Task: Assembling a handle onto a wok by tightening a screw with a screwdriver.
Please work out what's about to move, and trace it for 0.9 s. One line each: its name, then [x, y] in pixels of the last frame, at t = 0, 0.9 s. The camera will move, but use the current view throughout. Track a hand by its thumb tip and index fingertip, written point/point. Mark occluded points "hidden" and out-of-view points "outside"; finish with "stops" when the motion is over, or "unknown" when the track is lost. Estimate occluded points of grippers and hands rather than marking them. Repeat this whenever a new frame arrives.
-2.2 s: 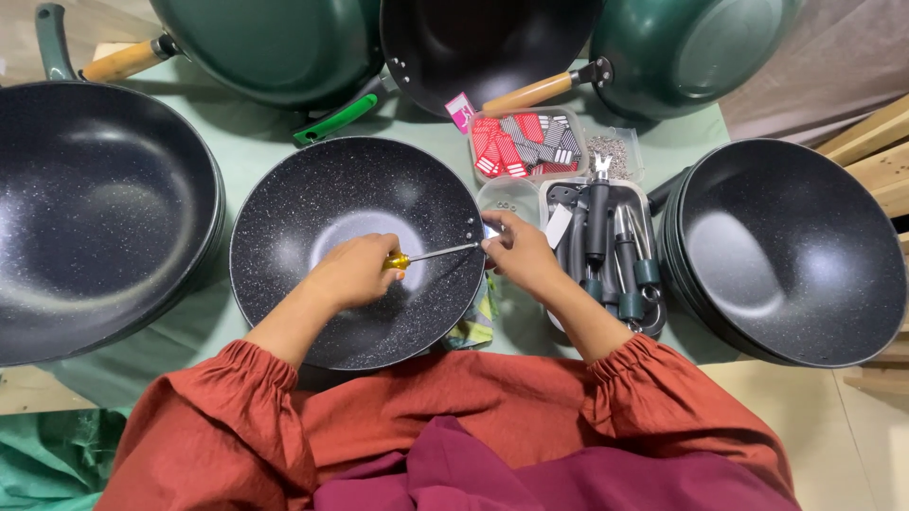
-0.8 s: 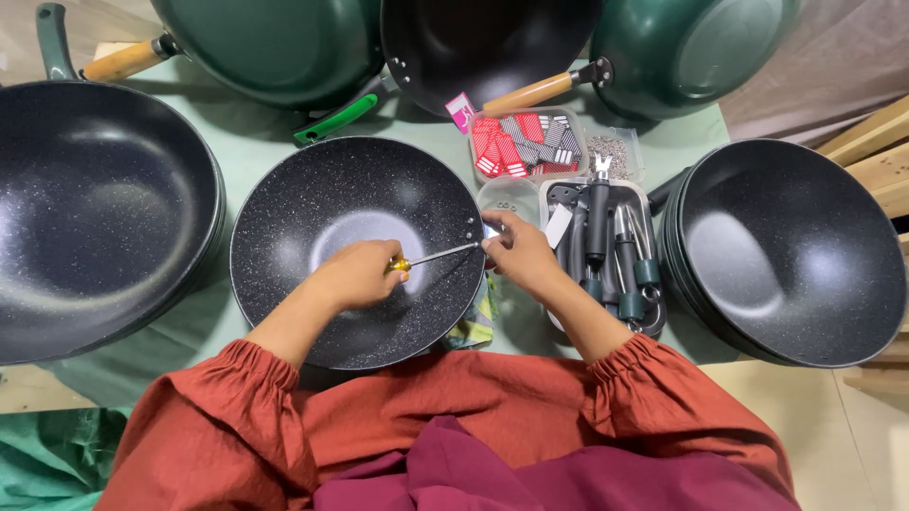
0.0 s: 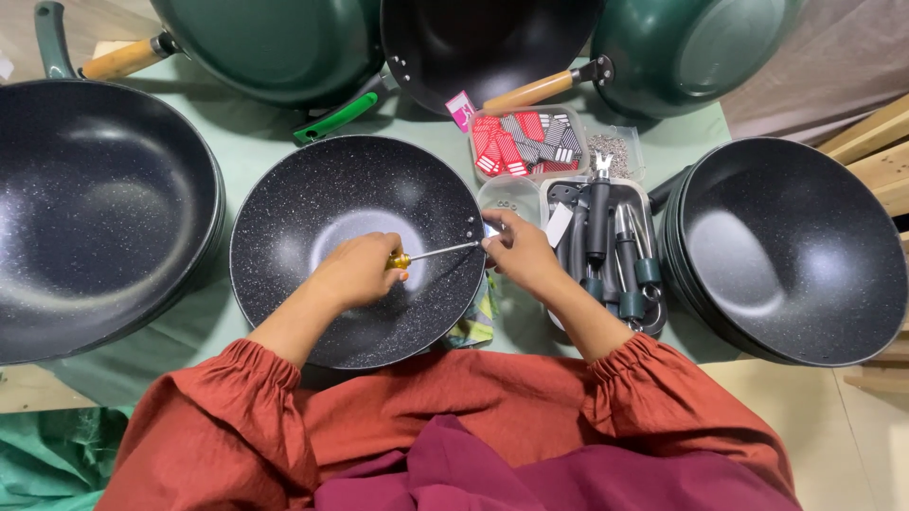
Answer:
yellow-handled screwdriver: [422, 255] [394, 239]
left hand: [401, 273]/[394, 260] [378, 259]/[368, 246]

